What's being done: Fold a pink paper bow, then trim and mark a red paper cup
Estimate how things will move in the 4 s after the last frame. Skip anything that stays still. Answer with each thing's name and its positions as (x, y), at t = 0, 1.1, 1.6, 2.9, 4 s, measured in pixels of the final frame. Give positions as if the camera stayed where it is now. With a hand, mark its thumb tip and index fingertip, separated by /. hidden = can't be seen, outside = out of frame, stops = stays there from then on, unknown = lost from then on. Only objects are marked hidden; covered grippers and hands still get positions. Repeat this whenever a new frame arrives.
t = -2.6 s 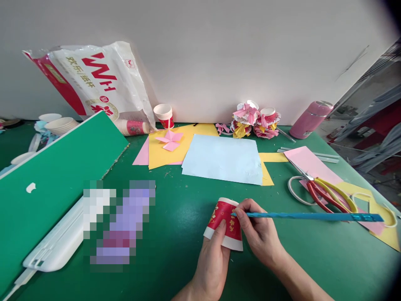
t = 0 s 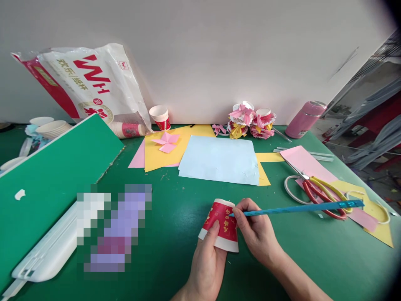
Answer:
long blue pen: (297, 208) (289, 210) (310, 207) (321, 224) (294, 208)
left hand: (217, 218)/(223, 212) (215, 218)/(223, 210) (213, 218)/(216, 212) (223, 223)/(220, 214) (227, 218)/(230, 209)
right hand: (236, 209)/(239, 221) (231, 209)/(233, 219) (252, 198)/(246, 202) (262, 195)/(247, 192) (241, 207)/(242, 215)

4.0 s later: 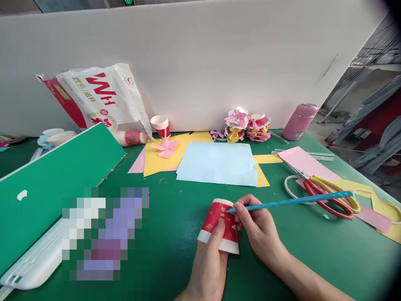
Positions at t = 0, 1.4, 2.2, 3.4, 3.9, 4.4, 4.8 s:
long blue pen: (290, 201) (297, 204) (290, 202) (292, 198) (288, 201) (290, 196) (282, 243)
right hand: (236, 204)/(238, 214) (233, 208)/(237, 219) (231, 208)/(234, 219) (233, 206)/(238, 218) (230, 207)/(235, 219) (241, 201)/(243, 212) (245, 200)/(242, 187)

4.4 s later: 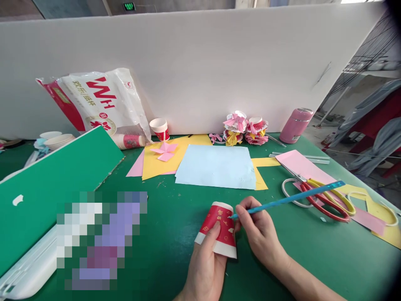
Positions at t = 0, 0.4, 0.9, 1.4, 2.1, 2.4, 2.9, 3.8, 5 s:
long blue pen: (288, 200) (280, 247) (281, 250) (313, 229) (275, 205) (279, 208) (293, 211) (289, 207) (289, 206)
right hand: (239, 205)/(241, 216) (244, 204)/(240, 191) (243, 203)/(239, 191) (248, 196)/(239, 198) (246, 197)/(240, 198) (237, 205)/(231, 209) (234, 208)/(232, 216) (231, 212)/(233, 221) (232, 212)/(232, 222)

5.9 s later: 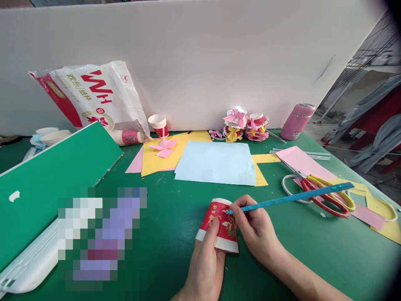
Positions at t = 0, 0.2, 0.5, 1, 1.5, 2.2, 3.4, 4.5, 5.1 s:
long blue pen: (289, 198) (285, 200) (290, 200) (286, 200) (292, 201) (289, 200) (287, 196) (281, 251) (289, 204)
left hand: (215, 216)/(220, 210) (215, 215)/(220, 209) (215, 215)/(221, 210) (215, 215)/(220, 208) (216, 216)/(221, 210) (215, 215)/(220, 209) (214, 214)/(220, 209) (226, 220)/(221, 212) (221, 215)/(224, 208)
right hand: (233, 206)/(235, 217) (230, 206)/(231, 217) (232, 207)/(234, 217) (230, 206)/(231, 217) (233, 207)/(234, 217) (231, 207)/(232, 217) (233, 205)/(236, 218) (246, 197)/(242, 186) (239, 204)/(235, 212)

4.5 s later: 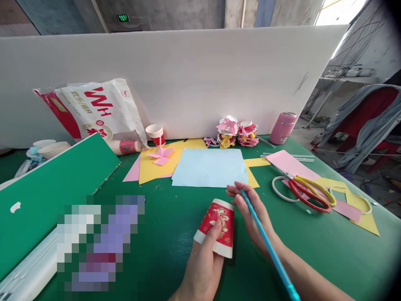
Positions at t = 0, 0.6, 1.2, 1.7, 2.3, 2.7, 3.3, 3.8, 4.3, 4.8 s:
long blue pen: (268, 243) (274, 201) (278, 202) (278, 202) (278, 199) (277, 198) (276, 199) (276, 199) (278, 197) (273, 199)
right hand: (237, 198)/(234, 188) (231, 204)/(228, 212) (228, 206)/(230, 215) (227, 207)/(229, 216) (228, 208)/(231, 216) (229, 207)/(231, 217) (227, 208)/(229, 217) (227, 207)/(229, 216) (230, 207)/(231, 217) (224, 207)/(227, 216)

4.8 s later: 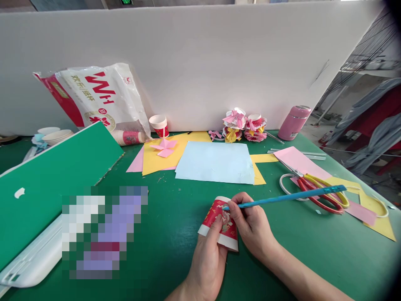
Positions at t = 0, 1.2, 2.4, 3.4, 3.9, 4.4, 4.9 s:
long blue pen: (284, 197) (323, 211) (291, 202) (288, 200) (290, 202) (292, 197) (286, 198)
right hand: (230, 202)/(232, 212) (254, 190)/(248, 192) (234, 201)/(231, 210) (231, 203)/(235, 214) (228, 206)/(233, 214) (231, 206)/(237, 214) (228, 206)/(233, 214)

